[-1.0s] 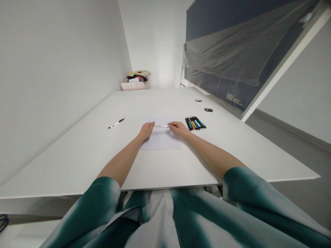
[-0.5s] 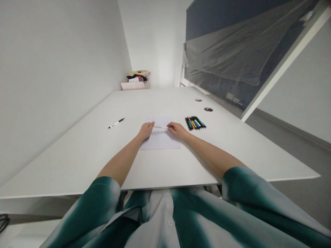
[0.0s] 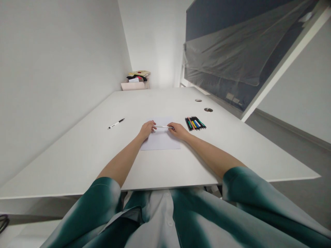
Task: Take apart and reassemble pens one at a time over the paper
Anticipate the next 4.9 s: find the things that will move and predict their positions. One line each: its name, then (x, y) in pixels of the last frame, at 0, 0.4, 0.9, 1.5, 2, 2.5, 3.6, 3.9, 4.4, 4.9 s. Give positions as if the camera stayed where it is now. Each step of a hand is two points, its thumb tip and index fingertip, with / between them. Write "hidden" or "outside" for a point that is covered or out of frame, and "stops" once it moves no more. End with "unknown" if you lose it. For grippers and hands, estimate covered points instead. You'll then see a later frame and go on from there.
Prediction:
left hand: (154, 121)/(155, 126) (157, 127)/(156, 127) (157, 124)/(155, 131) (158, 124)/(155, 132) (159, 130)/(160, 129) (161, 131)/(159, 132) (160, 132)/(159, 131) (160, 130)/(158, 133) (160, 130)/(159, 131) (160, 130)/(160, 130)

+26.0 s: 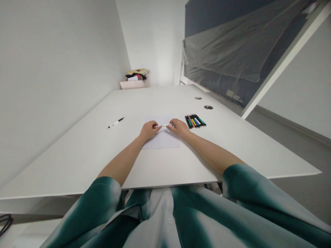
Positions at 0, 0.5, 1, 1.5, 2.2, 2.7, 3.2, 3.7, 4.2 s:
white pen (barrel): (164, 125) (165, 126) (165, 126) (165, 125) (167, 124) (175, 122) stops
right hand: (167, 127)/(169, 125) (168, 127)/(168, 124) (168, 126)/(168, 124) (168, 125)/(168, 122) (163, 126)/(163, 128) (170, 123)/(170, 125) (168, 126)/(168, 127) (170, 125)/(169, 126) (171, 122)/(171, 123)

